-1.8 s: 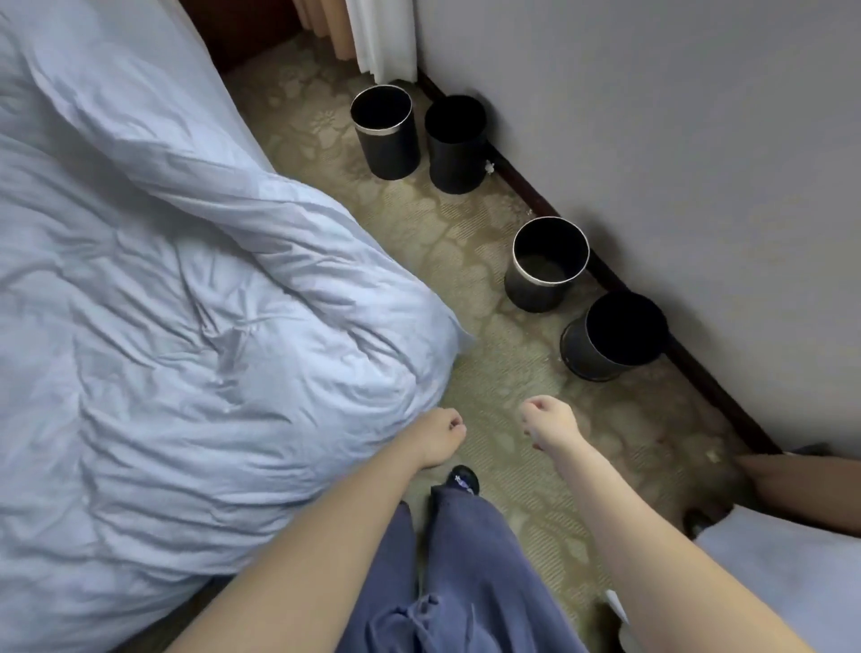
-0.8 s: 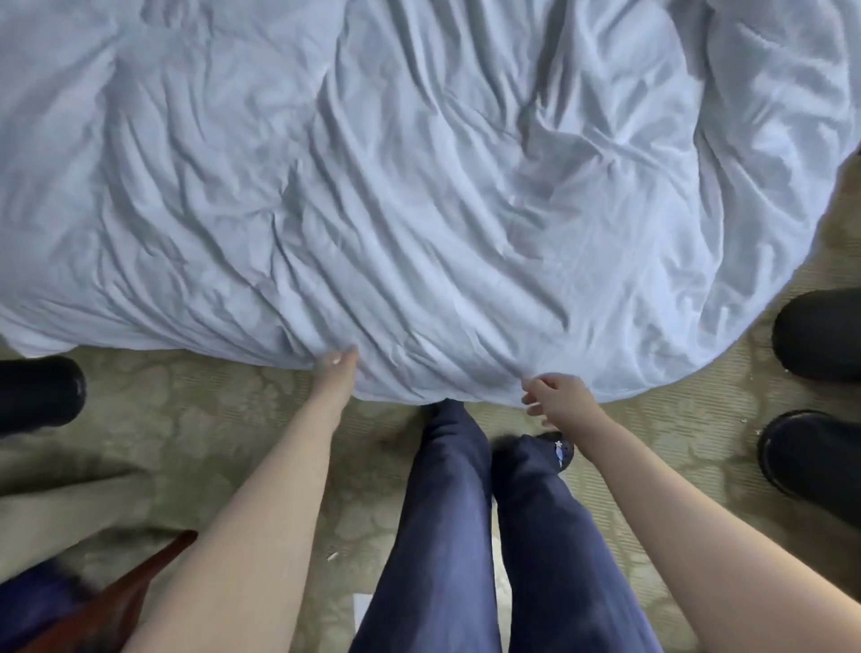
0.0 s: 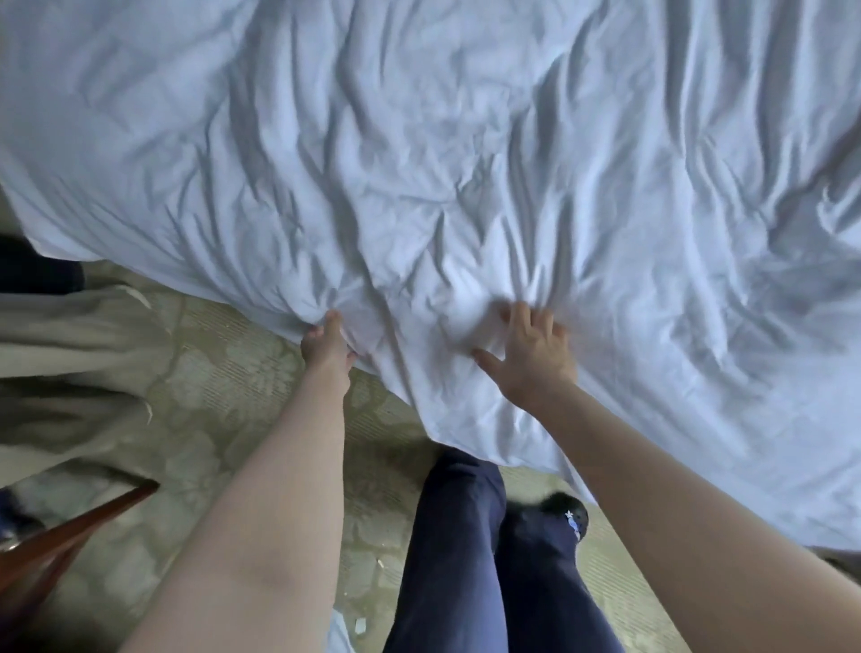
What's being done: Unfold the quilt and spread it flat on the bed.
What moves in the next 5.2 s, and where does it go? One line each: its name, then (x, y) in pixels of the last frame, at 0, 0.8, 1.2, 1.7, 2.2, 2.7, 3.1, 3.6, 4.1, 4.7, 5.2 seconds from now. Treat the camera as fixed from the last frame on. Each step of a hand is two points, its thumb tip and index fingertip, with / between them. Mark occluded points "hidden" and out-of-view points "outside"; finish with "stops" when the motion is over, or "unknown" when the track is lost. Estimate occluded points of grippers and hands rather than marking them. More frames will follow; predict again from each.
white quilt: (464, 189) (509, 201) (662, 228) outside outside outside outside outside outside outside outside
left hand: (332, 310)/(337, 320) (375, 322)/(331, 310) (674, 406)/(671, 354) outside outside outside outside outside outside outside outside
right hand: (473, 345)/(511, 311) (575, 406)/(567, 337) (739, 472)/(728, 413) outside outside outside outside outside outside outside outside

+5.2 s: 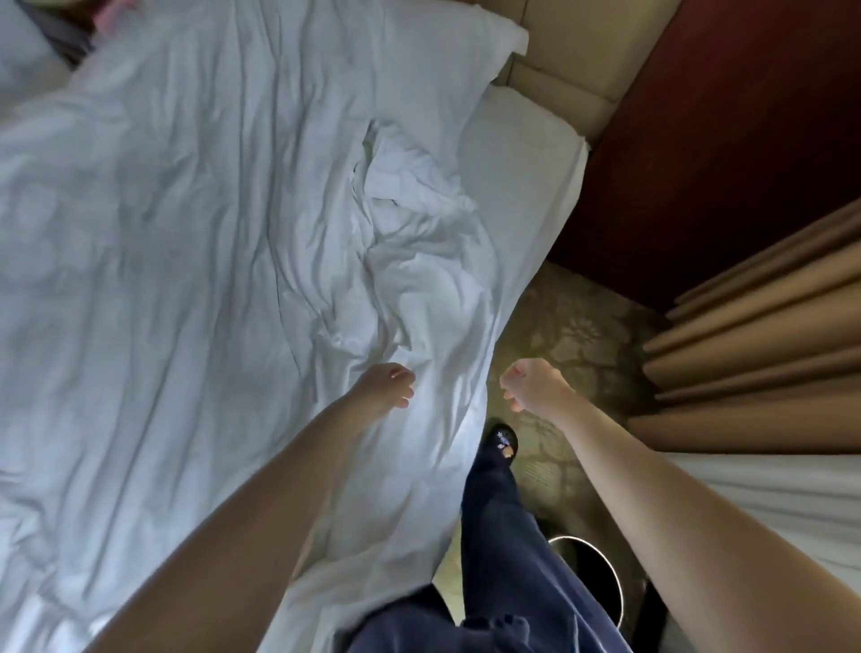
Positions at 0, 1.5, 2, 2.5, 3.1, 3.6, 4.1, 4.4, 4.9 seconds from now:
white quilt: (202, 323) hidden (337, 13) (392, 50) (440, 86) (377, 153) (406, 123) (459, 124) (372, 153)
right hand: (509, 374)/(507, 390) (544, 105)/(536, 117) (514, 83)/(507, 109) (545, 95)/(540, 94) (576, 114)/(585, 107) (503, 140)/(511, 142) (544, 97)/(557, 96) (624, 111)/(631, 121) (613, 147)/(615, 153)

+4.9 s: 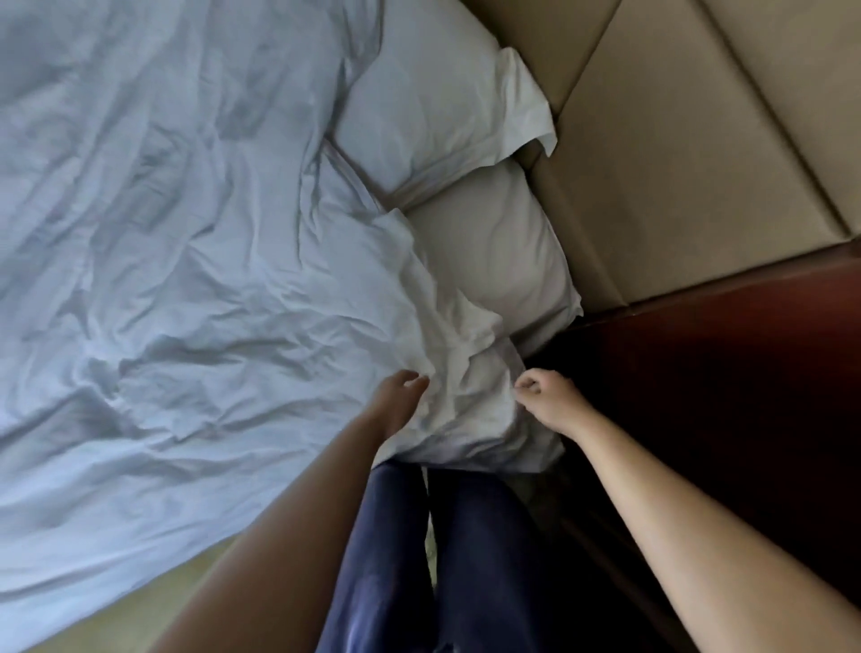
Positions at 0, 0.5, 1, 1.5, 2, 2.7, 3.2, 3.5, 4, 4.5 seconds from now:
white quilt: (188, 310) (188, 310) (188, 310) (167, 247) (261, 141) (293, 206) (266, 119) (268, 65) (272, 99) (351, 190)
left hand: (426, 379)/(421, 382) (333, 319)/(345, 325) (281, 281)/(295, 285) (335, 296)/(348, 302) (449, 177)/(424, 164) (422, 281)/(412, 272) (405, 141)/(368, 105) (412, 101)/(374, 59) (445, 174)/(424, 135) (486, 261)/(460, 239)
right hand: (509, 390)/(511, 396) (428, 355)/(422, 369) (368, 253)/(381, 247) (353, 254)/(366, 247) (500, 201)/(528, 211) (523, 246)/(540, 238) (445, 93)/(454, 95) (488, 58)/(491, 88) (477, 115)/(481, 115) (489, 238)/(509, 228)

